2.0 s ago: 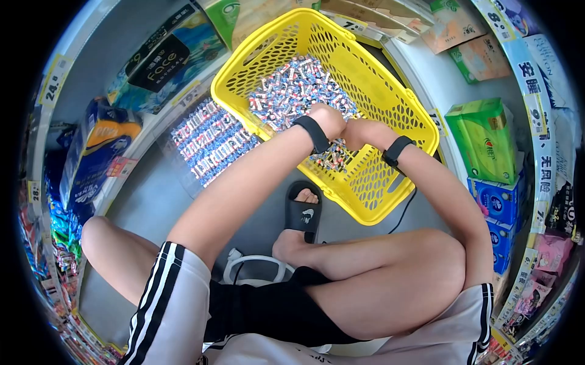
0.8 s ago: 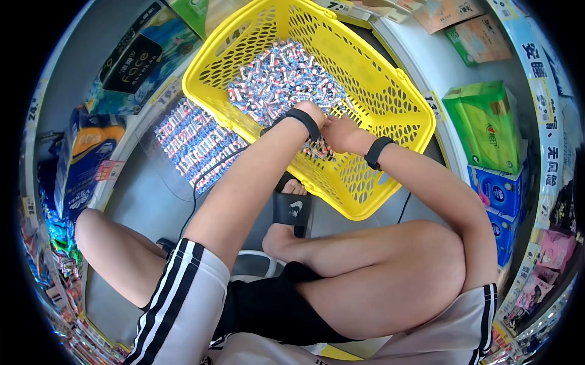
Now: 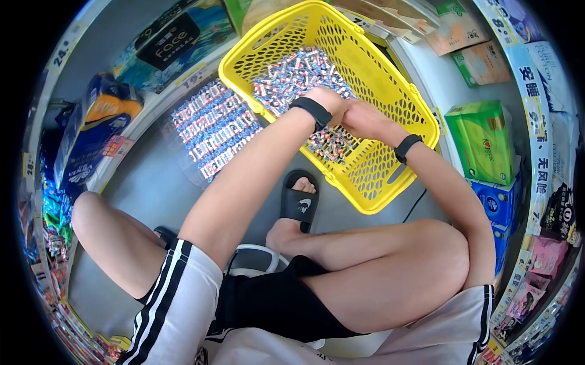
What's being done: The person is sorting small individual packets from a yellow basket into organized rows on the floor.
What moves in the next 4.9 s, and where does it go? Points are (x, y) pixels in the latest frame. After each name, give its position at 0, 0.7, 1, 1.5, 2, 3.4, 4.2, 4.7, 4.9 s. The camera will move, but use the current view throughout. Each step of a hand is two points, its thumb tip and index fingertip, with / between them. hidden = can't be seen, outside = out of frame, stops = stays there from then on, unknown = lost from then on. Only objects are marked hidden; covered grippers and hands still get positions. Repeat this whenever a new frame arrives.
small blue and white wrapped candy: hidden (287, 116) (255, 136) (219, 153) (205, 153) (202, 157) (199, 166) stops
left hand: (333, 115)/(334, 110) (280, 113)/(282, 112) (250, 137)/(253, 119) (214, 159)/(214, 148) (196, 159)/(199, 152) (209, 168)/(200, 164) (221, 177)/(203, 172) stops
right hand: (348, 121)/(334, 119) (307, 119)/(294, 117) (272, 132)/(262, 121) (230, 144)/(229, 139) (213, 145)/(213, 142) (209, 157)/(207, 156) (207, 165)/(200, 163) stops

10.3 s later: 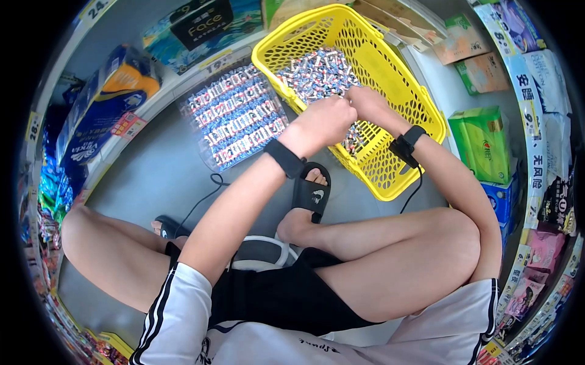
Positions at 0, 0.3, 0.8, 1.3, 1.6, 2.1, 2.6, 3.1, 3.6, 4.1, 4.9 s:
small blue and white wrapped candy: hidden hidden hidden hidden hidden hidden hidden hidden (302, 104) (258, 129) (237, 145)
left hand: (344, 120)/(342, 119) (350, 110)/(351, 112) (356, 109)/(354, 108) (350, 121)/(347, 117) (348, 129)/(347, 122) (350, 129)/(344, 118) (349, 114)/(344, 99) (324, 102)/(333, 97) (288, 117)/(293, 100) (254, 134)/(244, 126) (230, 146)/(224, 142)
right hand: (351, 103)/(353, 102) (372, 123)/(360, 116) (357, 130)/(344, 122) (361, 134)/(352, 130) (358, 134)/(351, 128) (355, 127)/(349, 124) (351, 118)/(343, 102) (343, 99)/(338, 96) (310, 101)/(301, 93) (263, 121)/(263, 116) (246, 141)/(237, 132)

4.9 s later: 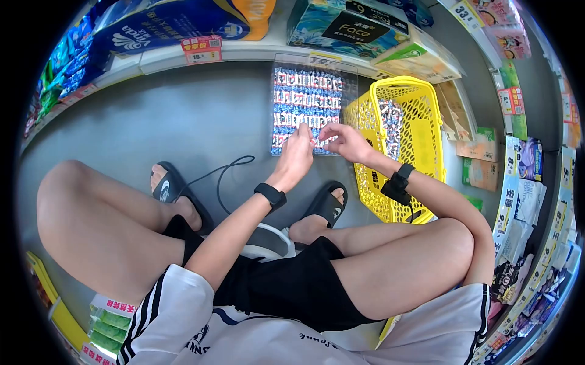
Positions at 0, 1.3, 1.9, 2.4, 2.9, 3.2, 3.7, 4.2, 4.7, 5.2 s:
small blue and white wrapped candy: (315, 142) (281, 141) (280, 140) (278, 138) (278, 139) (279, 139) hidden hidden hidden hidden
left hand: (310, 140)/(308, 134) (290, 160)/(284, 148) (294, 160)/(283, 142) (286, 163)/(280, 145) (293, 160)/(281, 147) (298, 161)/(283, 144) (302, 157)/(289, 141) (345, 144)/(343, 140) (406, 138)/(410, 137) (393, 139)/(393, 140)
right hand: (324, 144)/(319, 132) (293, 140)/(278, 132) (285, 141)/(275, 136) (296, 145)/(276, 141) (286, 147)/(276, 138) (288, 143)/(279, 137) (304, 140)/(302, 140) (350, 131)/(345, 129) (410, 140)/(407, 139) (386, 169)/(380, 155)

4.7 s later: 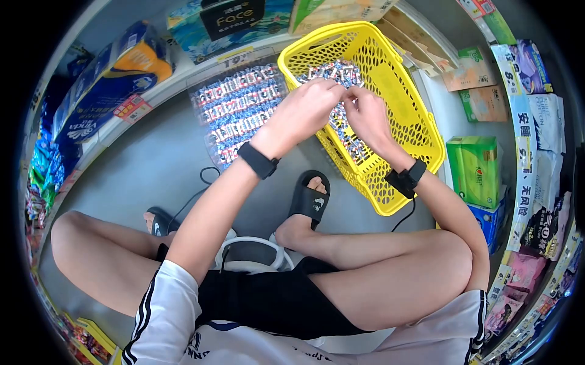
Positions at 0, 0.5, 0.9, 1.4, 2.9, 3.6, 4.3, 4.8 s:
small blue and white wrapped candy: hidden hidden hidden hidden hidden (311, 107) (260, 119) (257, 127)
left hand: (332, 98)/(338, 94) (342, 103)/(344, 104) (345, 122)/(344, 118) (335, 134)/(335, 126) (342, 115)/(344, 119) (306, 110)/(306, 95) (254, 122)/(252, 115) (256, 127)/(257, 119)
right hand: (351, 97)/(348, 97) (356, 138)/(346, 124) (347, 142)/(344, 133) (351, 146)/(339, 132) (358, 118)/(356, 112) (319, 111)/(318, 103) (265, 118)/(267, 113) (271, 146)/(261, 139)

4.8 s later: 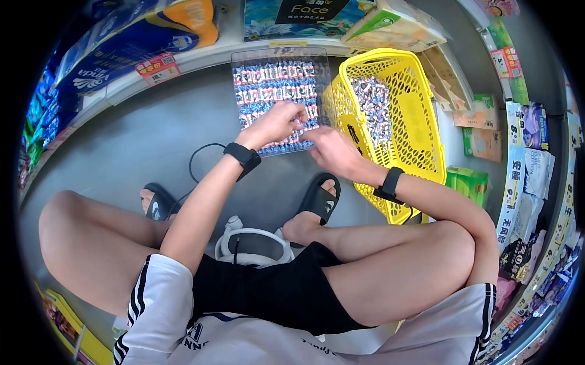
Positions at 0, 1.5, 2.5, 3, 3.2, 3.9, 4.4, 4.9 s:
small blue and white wrapped candy: (299, 123) (318, 109) (314, 111) (315, 111) (315, 111) hidden hidden hidden
left hand: (299, 124)/(303, 116) (302, 127)/(317, 110) (292, 132)/(311, 111) (291, 136)/(310, 114) (291, 137)/(310, 115) (337, 131)/(350, 123) (392, 145)/(397, 146) (393, 147)/(395, 149)
right hand: (314, 146)/(305, 137) (315, 141)/(317, 115) (308, 136)/(313, 119) (311, 136)/(316, 122) (311, 139)/(317, 125) (354, 139)/(353, 134) (400, 150)/(397, 144) (389, 170)/(370, 157)

